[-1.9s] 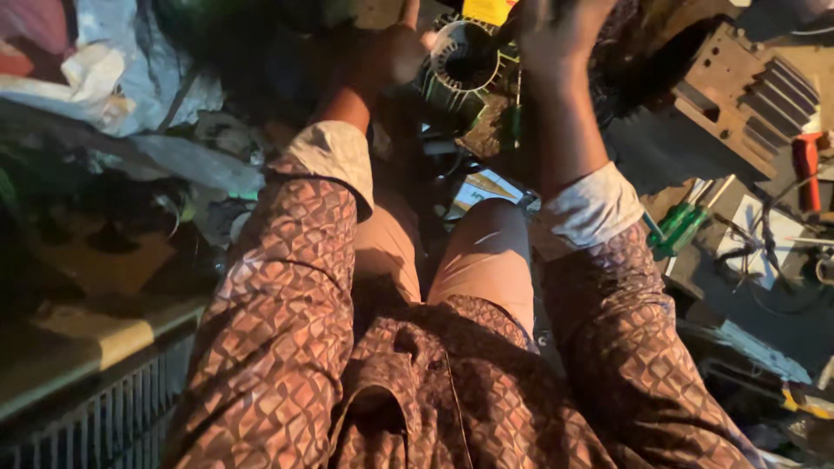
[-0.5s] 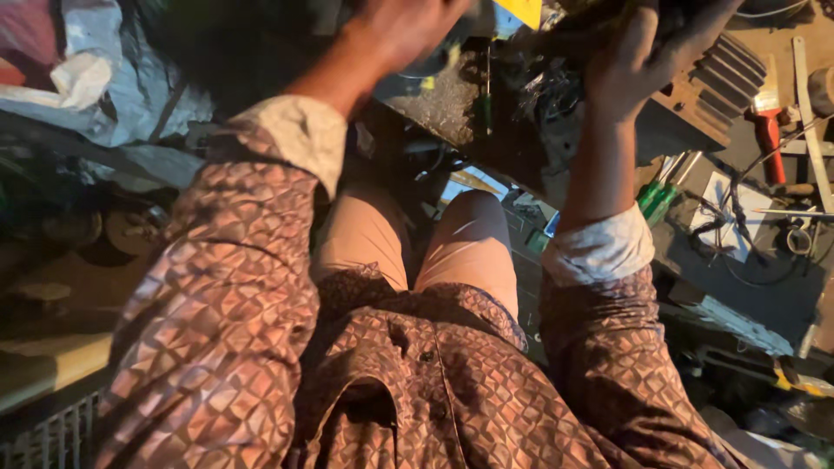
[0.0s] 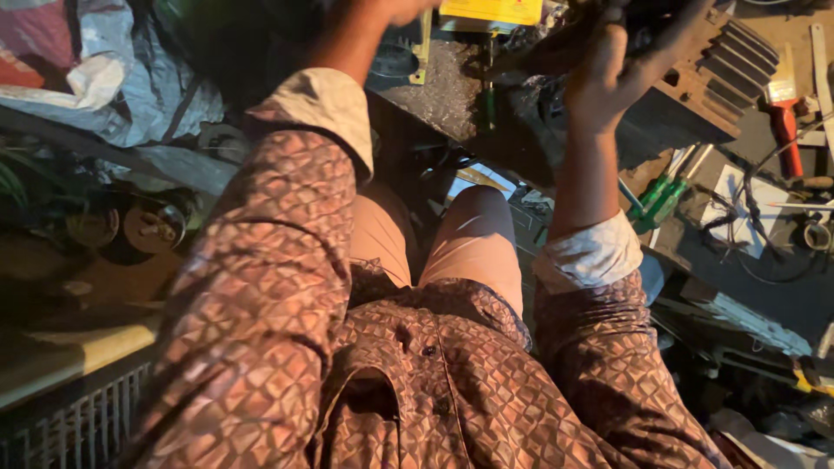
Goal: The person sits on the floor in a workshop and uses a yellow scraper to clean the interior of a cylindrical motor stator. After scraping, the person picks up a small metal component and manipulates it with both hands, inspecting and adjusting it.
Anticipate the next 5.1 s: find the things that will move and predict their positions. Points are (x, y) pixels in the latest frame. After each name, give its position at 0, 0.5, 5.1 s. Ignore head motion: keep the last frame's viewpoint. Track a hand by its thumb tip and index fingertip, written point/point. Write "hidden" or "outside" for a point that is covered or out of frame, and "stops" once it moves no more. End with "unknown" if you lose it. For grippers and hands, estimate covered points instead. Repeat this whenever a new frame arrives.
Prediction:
green finned motor stator housing: hidden (450, 47) (427, 61)

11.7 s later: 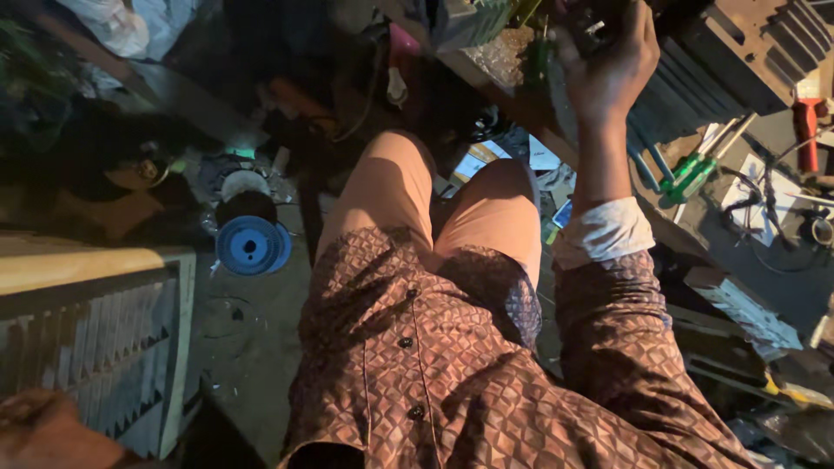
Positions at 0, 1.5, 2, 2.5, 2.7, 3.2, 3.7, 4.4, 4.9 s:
green finned motor stator housing: (467, 18) (467, 18) (467, 18) (467, 18) (467, 18) (493, 6) outside stops
brown-handled pliers: hidden (559, 17) (561, 32) (562, 45) (563, 49) (591, 33) (526, 53) (502, 53) (502, 53)
left hand: outside outside outside outside (119, 227)/(113, 223) (463, 36)/outside (458, 147)/(451, 124) (433, 139)/(461, 154) (405, 161)/(419, 173)
right hand: (561, 30)/outside (556, 43)/(569, 28) (619, 18)/(620, 2) (544, 76)/(576, 38) (519, 89)/(557, 40) (571, 75)/(598, 53) (515, 88)/(549, 63) (705, 181)/(710, 177) (780, 237)/(778, 239)

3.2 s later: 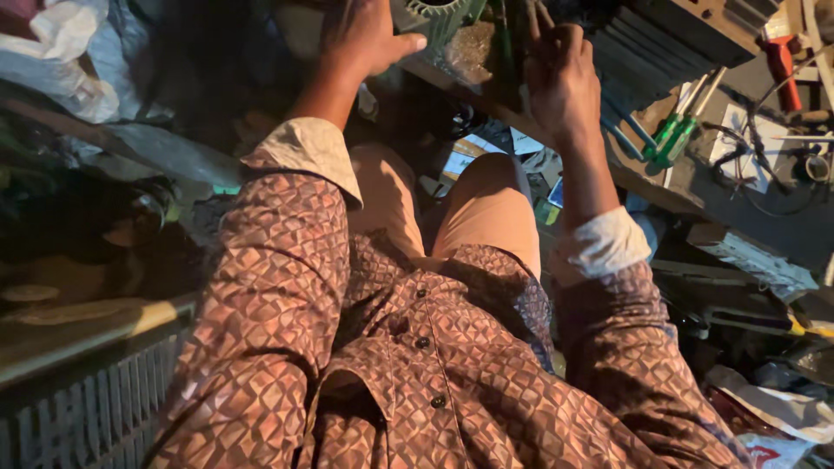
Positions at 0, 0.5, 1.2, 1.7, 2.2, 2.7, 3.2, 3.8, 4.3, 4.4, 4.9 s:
green finned motor stator housing: (437, 13) (393, 3) stops
brown-handled pliers: (538, 21) (480, 51) (455, 55) stops
small dark bundle of winding wire: (743, 151) (743, 151) (743, 151) (736, 168) (616, 168) (458, 169) (442, 188) (431, 207) (436, 195) (437, 175) (423, 175)
left hand: (416, 45)/outside (432, 153)/(422, 131) (403, 153)/(434, 162) (385, 176)/(400, 184) (395, 181)/(405, 186) (419, 202)/(417, 173) (426, 205)/(419, 187) (405, 210)/(417, 197) (418, 208)/(426, 209) (418, 197)/(427, 187) (416, 179)/(420, 183)
right hand: (528, 64)/(550, 38) (477, 86)/(505, 55) (679, 145)/(682, 141) (768, 183)/(767, 186) (805, 196)/(809, 194) (483, 182)/(483, 168) (444, 197)/(440, 180) (443, 219)/(442, 201) (438, 208)/(435, 197) (435, 187)/(436, 175) (429, 172)/(435, 177)

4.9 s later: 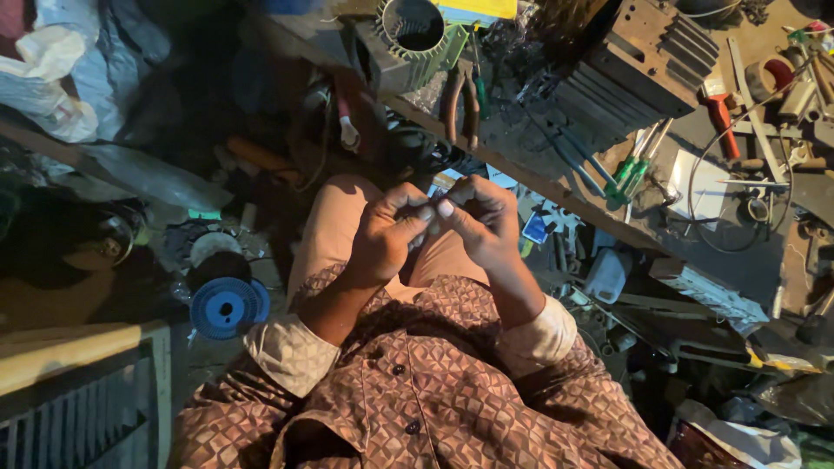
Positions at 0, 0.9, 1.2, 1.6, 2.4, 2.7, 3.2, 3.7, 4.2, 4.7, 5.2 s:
small dark bundle of winding wire: (434, 208) (433, 193) (415, 199) (429, 179) (403, 184) (405, 185) (391, 185) (418, 196) (398, 173) (406, 188) (401, 183)
left hand: (430, 212)/(433, 216) (426, 203)/(431, 205) (406, 176)/(413, 175) (430, 193)/(433, 188) (406, 187)/(407, 186) (417, 203)/(414, 191) (405, 194)/(401, 185) (427, 210)/(421, 203) (417, 185)/(417, 183) (420, 199)/(422, 200) (419, 201)/(424, 199)
right hand: (444, 206)/(448, 211) (442, 193)/(453, 202) (438, 191)/(456, 204) (461, 171)/(464, 178) (444, 191)/(445, 197) (453, 189)/(451, 196) (442, 200)/(440, 202) (439, 202)/(443, 205) (438, 176)/(442, 181) (439, 197)/(440, 202) (445, 191)/(447, 193)

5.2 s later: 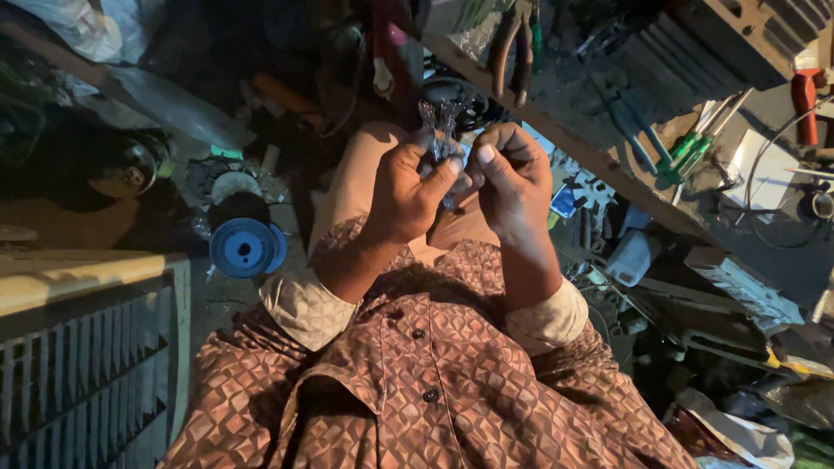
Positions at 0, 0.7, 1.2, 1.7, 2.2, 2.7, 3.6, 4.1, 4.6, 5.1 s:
small dark bundle of winding wire: (442, 137) (430, 130) (446, 143) (441, 138) (445, 140) (456, 145) (468, 106) (462, 116) (465, 108) (451, 119)
left hand: (456, 159)/(461, 158) (443, 149)/(449, 150) (455, 165)/(463, 165) (453, 160)/(459, 160) (455, 164)/(462, 162) (465, 174)/(468, 171) (465, 132)/(472, 129) (460, 137)/(466, 134) (460, 133)/(464, 135) (450, 129)/(459, 129)
right hand: (486, 150)/(486, 153) (462, 178)/(471, 175) (487, 163)/(502, 145) (484, 177)/(495, 173) (490, 190)/(494, 189) (496, 168)/(493, 158) (498, 139)/(493, 132) (486, 133)/(490, 130) (521, 139)/(508, 130) (485, 133)/(486, 142)

